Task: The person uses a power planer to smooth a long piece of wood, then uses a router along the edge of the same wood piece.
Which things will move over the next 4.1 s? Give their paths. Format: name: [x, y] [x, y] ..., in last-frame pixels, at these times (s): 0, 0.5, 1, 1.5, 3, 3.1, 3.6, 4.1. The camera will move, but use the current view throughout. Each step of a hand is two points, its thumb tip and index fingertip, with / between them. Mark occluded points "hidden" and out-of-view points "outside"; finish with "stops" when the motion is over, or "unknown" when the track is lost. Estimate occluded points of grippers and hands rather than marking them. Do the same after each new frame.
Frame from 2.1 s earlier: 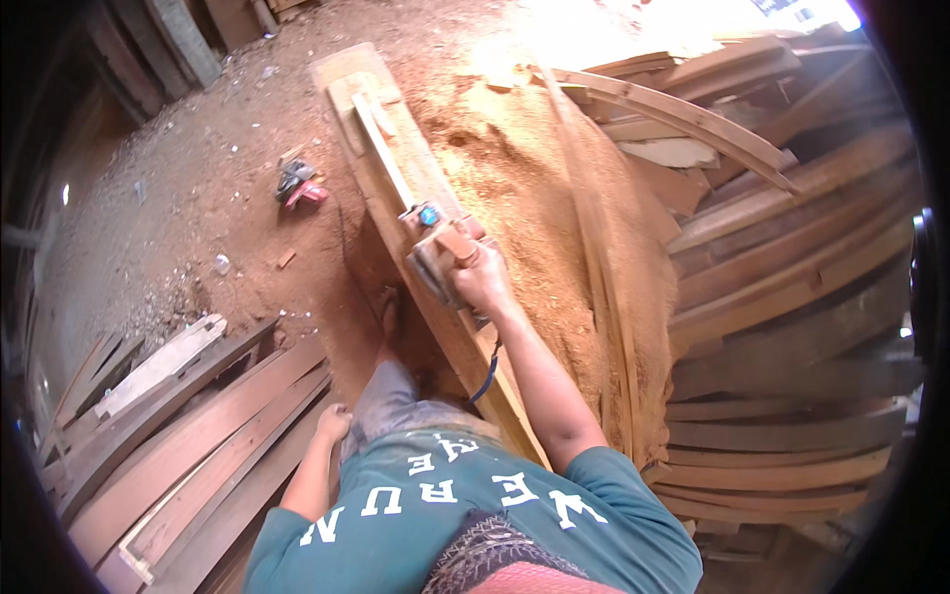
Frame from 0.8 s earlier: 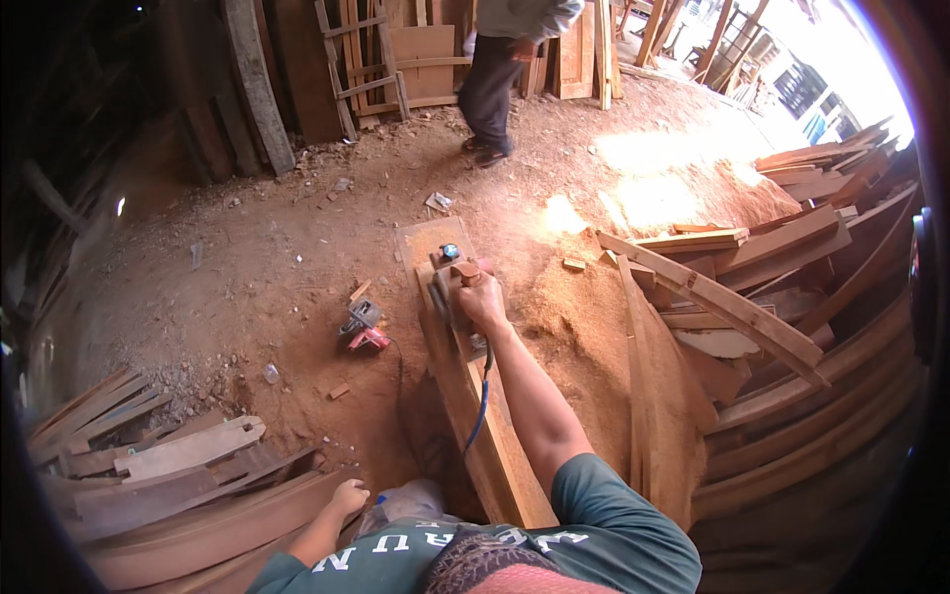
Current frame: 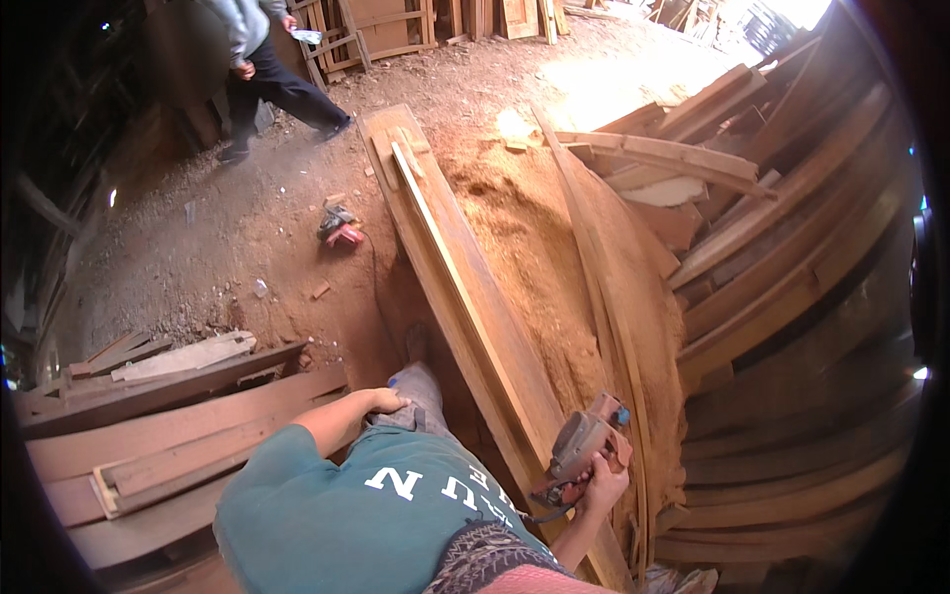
orange power planer with blue knob: [585, 450] [637, 546] [643, 536] [626, 573] [744, 502] stops
long pale wood strip: [484, 342] [484, 342] [484, 342] [484, 342] [641, 424] [628, 419] [599, 391] [609, 395]
left hand: [409, 404]/[392, 391] [497, 470]/[487, 463] [584, 420]/[575, 407] [627, 458]/[623, 451] [763, 535]/[767, 519] [761, 549]/[770, 534] [754, 559]/[762, 547] [762, 557]/[766, 548]
right hand: [597, 454]/[604, 450] [644, 558]/[652, 551] [639, 543]/[644, 545] [622, 576]/[622, 579] [743, 508]/[745, 504] stops

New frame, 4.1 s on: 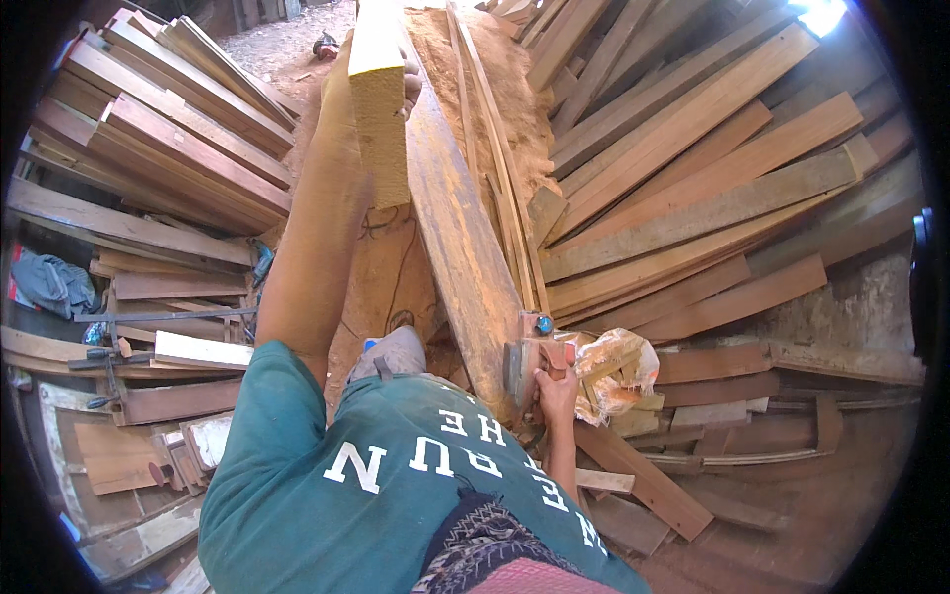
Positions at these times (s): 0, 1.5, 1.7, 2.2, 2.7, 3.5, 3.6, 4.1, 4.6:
orange power planer with blue knob: [537, 358] [541, 352] [546, 358] [533, 300] [433, 136] [409, 53] [407, 46] [390, 25] [382, 9]
long pale wood strip: [378, 67] [443, 172] [427, 179] [427, 166] [411, 110] stops
left hand: [360, 48]/[382, 50] [464, 150]/[459, 174] [475, 263]/[436, 225] [480, 288]/[447, 257] [326, 217]/[325, 216] [362, 100]/[369, 102] [365, 94]/[372, 98] [369, 66]/[382, 71] [371, 45]/[388, 44]
right hand: [536, 371]/[542, 372] [541, 364]/[545, 362] [544, 371]/[551, 367] [538, 312]/[546, 310] [439, 137]/[444, 137] [407, 55]/[411, 56] [405, 47]/[409, 48] [391, 25]/[394, 28] [384, 9]/[386, 11]

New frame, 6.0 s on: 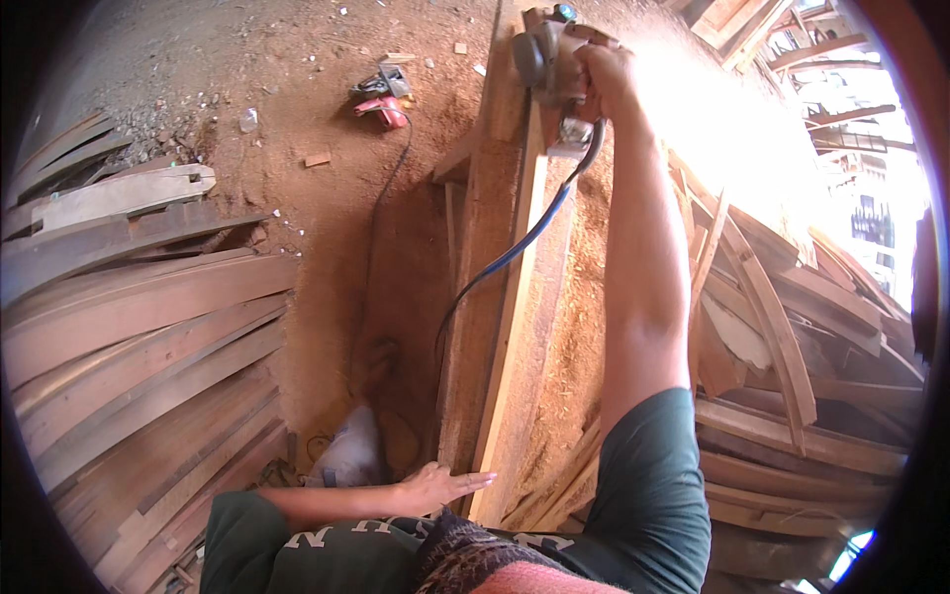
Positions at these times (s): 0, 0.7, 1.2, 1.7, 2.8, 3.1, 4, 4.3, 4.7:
orange power planer with blue knob: [563, 62] [561, 500] outside outside outside outside outside outside outside
long pale wood strip: [487, 453] [487, 453] [487, 453] [487, 453] [440, 535] outside outside outside outside
left hand: [445, 486]/[493, 475] [391, 486]/[407, 471] [345, 514]/[345, 494] [399, 579]/[405, 564] outside outside outside outside outside
right hand: [575, 49]/[578, 55] [568, 508]/[576, 494] outside outside outside outside outside outside outside

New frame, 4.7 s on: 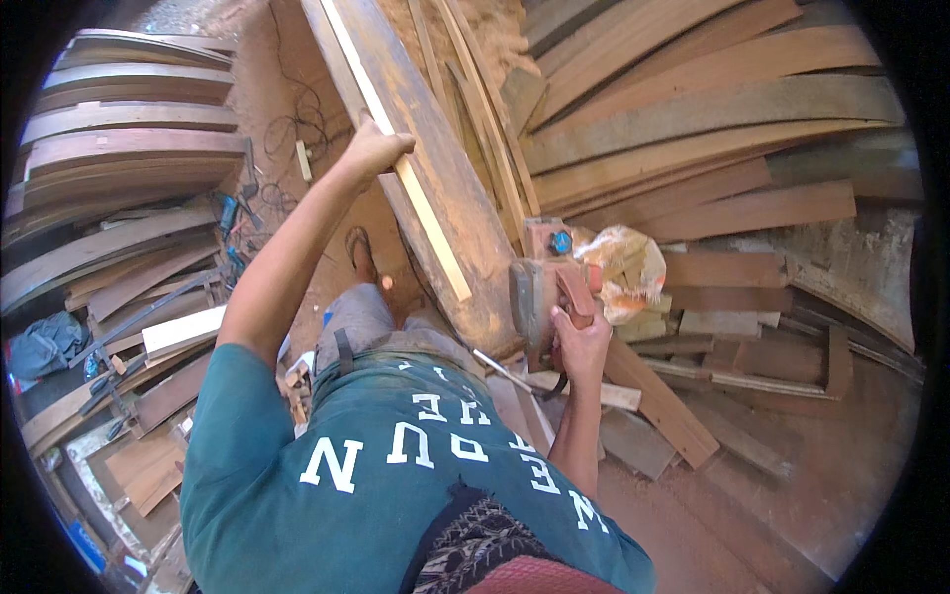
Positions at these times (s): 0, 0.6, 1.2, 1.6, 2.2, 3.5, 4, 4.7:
orange power planer with blue knob: [552, 291] [498, 302] [477, 261] [434, 186] [469, 132] [540, 255] [543, 287] [481, 301]
long pale wood strip: [365, 92] [378, 93] [375, 86] [369, 77] [369, 77] [222, 14] [374, 111] [367, 68]
left hand: [409, 136]/[375, 114] [409, 139]/[395, 105] [404, 140]/[390, 107] [343, 200]/[324, 175] [414, 193]/[400, 211] [163, 10]/outside [436, 198]/[402, 155] [451, 240]/[465, 215]
right hand: [552, 311]/[561, 304] [506, 332]/[510, 315] [489, 287]/[494, 277] [448, 202]/[448, 184] [472, 142]/[482, 131] [545, 279]/[552, 265] [542, 306]/[550, 296] [490, 325]/[493, 310]

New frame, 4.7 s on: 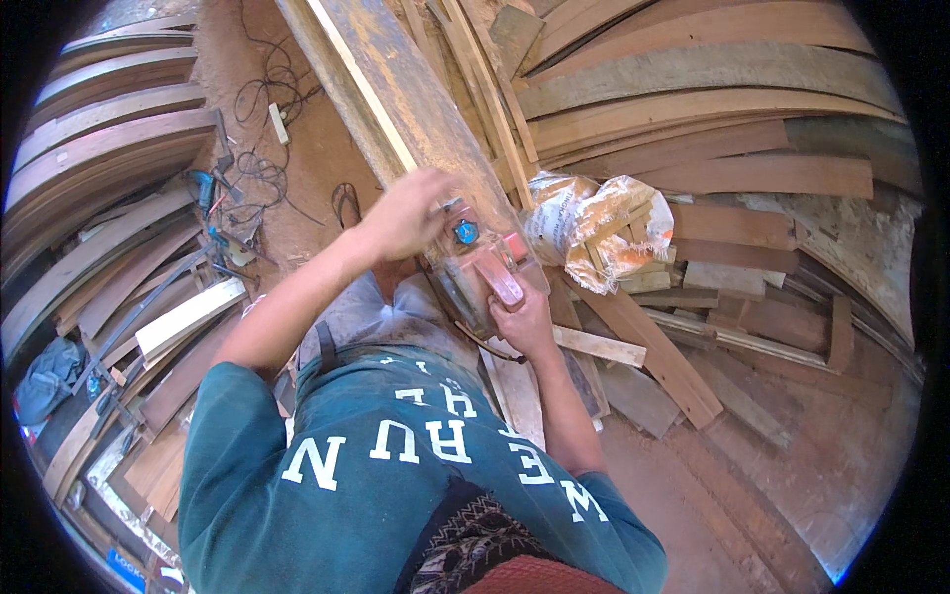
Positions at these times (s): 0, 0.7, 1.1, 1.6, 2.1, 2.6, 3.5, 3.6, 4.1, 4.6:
orange power planer with blue knob: [481, 272] [440, 202] [390, 123] [352, 43] outside outside outside outside outside hidden
left hand: [443, 209]/[458, 178] [404, 175]/[443, 159] [353, 105]/[386, 89] [330, 36]/[356, 11] outside outside outside outside outside outside
right hand: [492, 298]/[495, 280] [449, 225]/[451, 210] [402, 147]/[399, 131] [363, 60]/[368, 50] outside outside outside outside unknown

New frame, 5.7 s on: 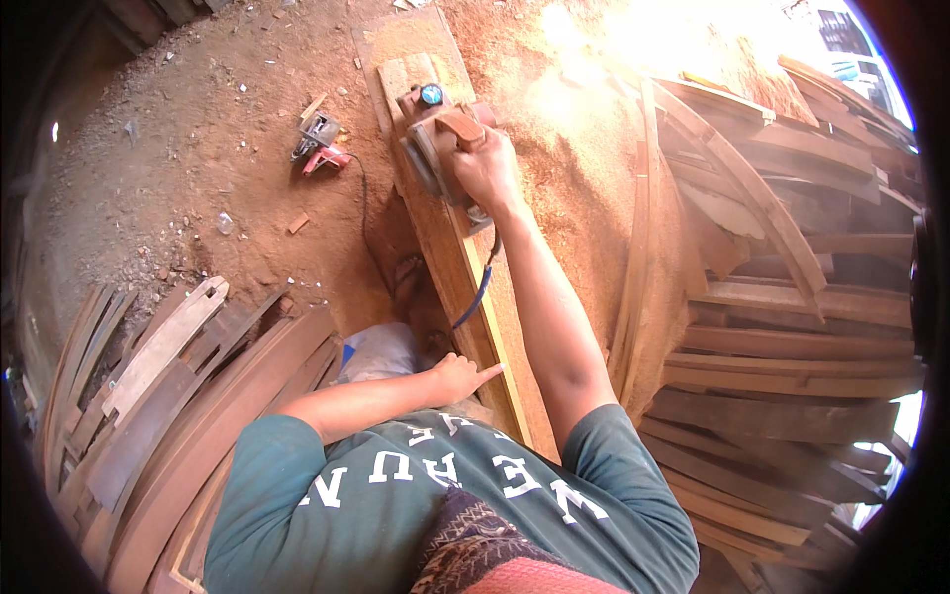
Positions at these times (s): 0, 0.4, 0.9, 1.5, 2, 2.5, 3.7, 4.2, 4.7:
orange power planer with blue knob: [445, 140] [446, 88] [600, 393] [513, 553] [516, 552] [552, 542] [318, 299] [271, 239] [258, 238]
long pale wood strip: [503, 371] [503, 371] [500, 362] [540, 418] [540, 414] [534, 391] [480, 377] hidden hidden
left hand: [465, 383]/[501, 363] [463, 381]/[498, 366] [483, 324]/[502, 318] [516, 384]/[541, 377] [525, 373]/[534, 368] [507, 305]/[529, 300] [340, 382]/[312, 356] [319, 357]/[292, 343] [324, 350]/[300, 336]
right hand: [452, 145]/[460, 142] [453, 74]/[455, 78] [597, 397]/[605, 390] [509, 556]/[511, 557] [514, 557]/[515, 558] [548, 542]/[552, 540] [335, 318]/[341, 297] [281, 251]/[284, 239] [281, 258]/[281, 252]

